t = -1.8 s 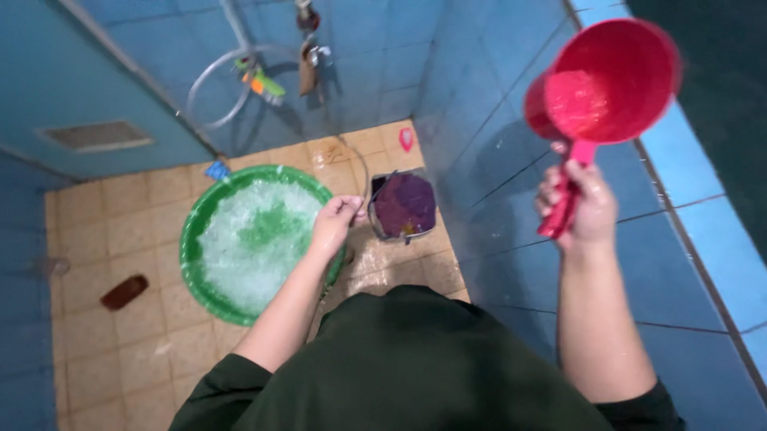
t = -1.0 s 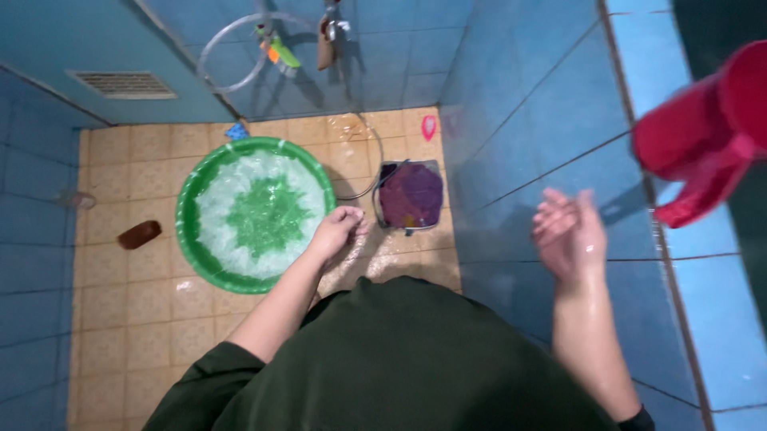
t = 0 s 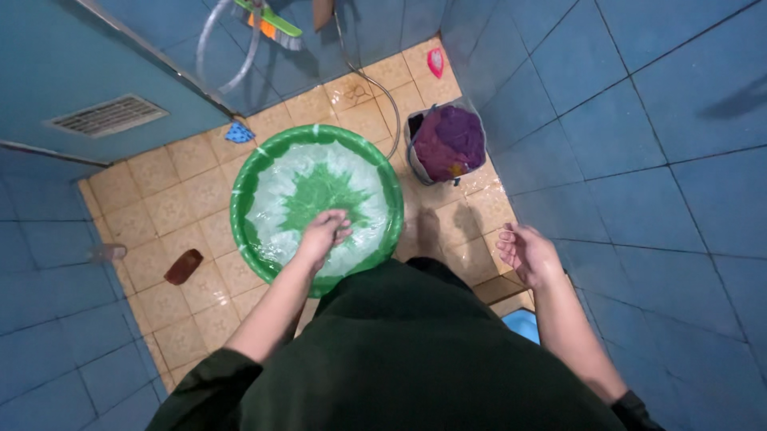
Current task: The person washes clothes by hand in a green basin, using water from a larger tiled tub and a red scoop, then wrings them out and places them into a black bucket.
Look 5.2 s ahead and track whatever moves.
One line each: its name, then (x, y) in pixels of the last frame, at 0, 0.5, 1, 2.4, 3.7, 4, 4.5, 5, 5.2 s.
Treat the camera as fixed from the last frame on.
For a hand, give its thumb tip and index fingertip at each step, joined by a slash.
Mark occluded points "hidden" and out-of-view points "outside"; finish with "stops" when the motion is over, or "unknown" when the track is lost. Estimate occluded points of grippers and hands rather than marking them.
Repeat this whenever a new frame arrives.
purple garment: (455, 135) (455, 135) (462, 136) (414, 150) (318, 227) (338, 216) (342, 212) (352, 208) (346, 199)
left hand: (339, 216)/(345, 214) (385, 180)/(366, 169) (412, 161)/(402, 143) (333, 225)/(307, 207) (337, 203)/(346, 206) (362, 234)/(369, 222) (281, 255)/(257, 242) (327, 236)/(322, 210) (305, 235)/(301, 213)
right hand: (516, 224)/(508, 226) (479, 168)/(478, 168) (477, 145)/(473, 140) (490, 98)/(450, 95) (354, 220)/(345, 219) (372, 203)/(360, 200) (394, 185)/(374, 168) (361, 181)/(354, 181) (374, 167)/(360, 155)

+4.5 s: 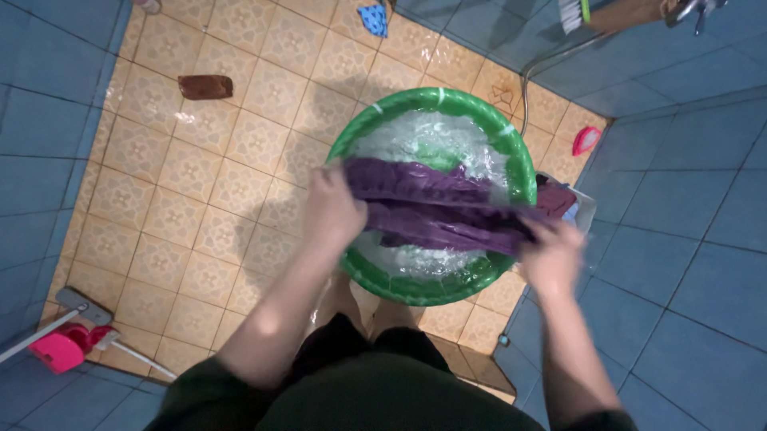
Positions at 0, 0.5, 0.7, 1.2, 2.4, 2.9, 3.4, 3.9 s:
purple garment: (437, 210) (421, 189) (443, 188) (419, 176) (580, 263) (416, 206) (514, 298) (430, 227)
left hand: (362, 204)/(351, 166) (386, 200)/(406, 173) (377, 186)/(395, 163) (454, 216)/(451, 201) (402, 230)/(394, 180) (384, 251)/(372, 197) (452, 230)/(437, 186) (421, 227)/(423, 214)
right hand: (515, 246)/(517, 214) (465, 187)/(458, 180) (525, 219)/(521, 191) (452, 233)/(454, 187) (653, 276)/(687, 254) (434, 216)/(433, 202) (602, 362)/(571, 292) (426, 238)/(441, 195)

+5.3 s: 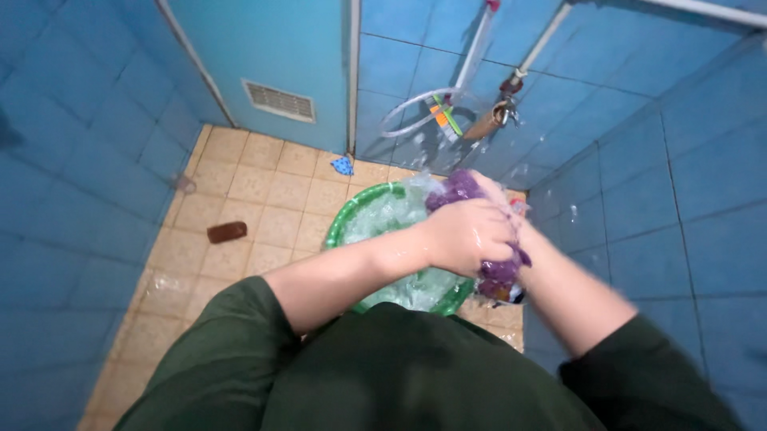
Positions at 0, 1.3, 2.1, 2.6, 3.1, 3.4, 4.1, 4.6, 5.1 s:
purple garment: (477, 221) outside hidden hidden hidden hidden hidden hidden hidden
maroon garment with yellow patch: (510, 253) (510, 253) (510, 253) (510, 253) (510, 253) (510, 253) (506, 264) (629, 227) (434, 263)
left hand: (494, 264)/(500, 253) (557, 394)/(563, 388) (554, 419)/(560, 416) (424, 282)/(425, 280) (437, 273)/(437, 272) (452, 266)/(450, 262) (438, 276)/(438, 274) (432, 266)/(435, 254) (416, 256)/(415, 234)
right hand: (463, 196)/(449, 196) outside outside (518, 368)/(518, 359) (481, 308)/(483, 303) (480, 296)/(482, 288) (529, 286)/(518, 282) (670, 207)/(678, 199) (474, 248)/(476, 245)

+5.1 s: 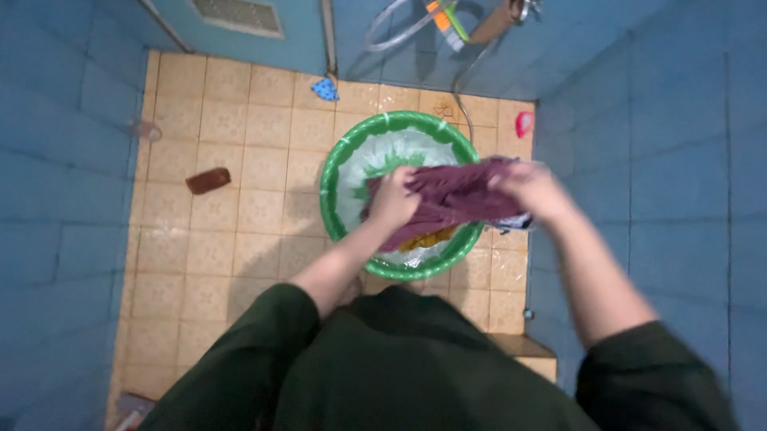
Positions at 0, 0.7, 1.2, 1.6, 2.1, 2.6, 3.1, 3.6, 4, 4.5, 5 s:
maroon garment with yellow patch: (441, 201) (400, 187) (476, 190) (405, 185) (402, 180) (531, 108) (411, 171) (398, 190) (391, 193) (387, 191) (511, 205)
left hand: (420, 195)/(418, 167) (411, 213)/(405, 191) (420, 191)/(429, 177) (389, 183)/(387, 173) (390, 189)/(389, 170) (443, 137)/(453, 100) (404, 205)/(400, 180) (362, 218)/(361, 192) (380, 218)/(385, 198) (405, 217)/(410, 209) (466, 224)/(440, 184)
right hand: (494, 184)/(496, 180) (421, 201)/(427, 184) (534, 174)/(524, 147) (434, 191)/(431, 162) (433, 172)/(429, 145) (597, 130)/(615, 85) (434, 196)/(425, 169) (453, 199)/(443, 180) (444, 206)/(428, 186) (424, 211)/(418, 190) (567, 222)/(550, 203)

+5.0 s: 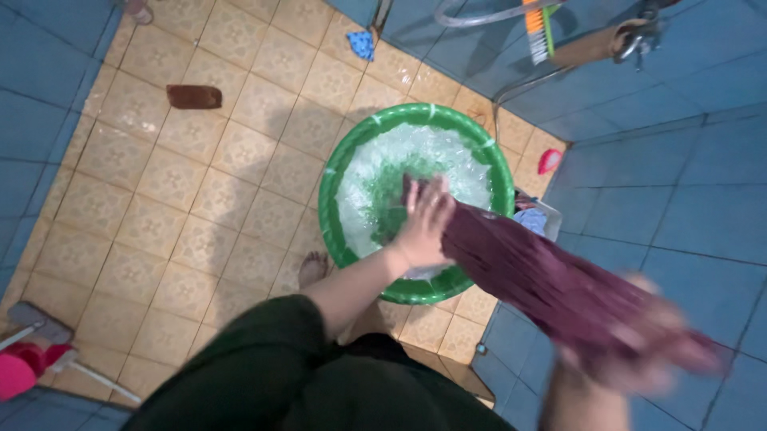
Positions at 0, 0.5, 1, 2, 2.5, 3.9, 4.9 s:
maroon garment with yellow patch: (545, 281) (450, 227) (393, 214) (598, 336) (601, 334) outside hidden
left hand: (469, 262)/(459, 208) (471, 240)/(475, 219) (376, 213)/(376, 194) (604, 336)/(600, 316) outside/(602, 424) (541, 402)/(546, 395) outside
right hand: (611, 335)/(596, 301) (458, 257)/(466, 208) (414, 205)/(418, 181) (624, 304)/(593, 277) (561, 271)/(554, 281) outside outside

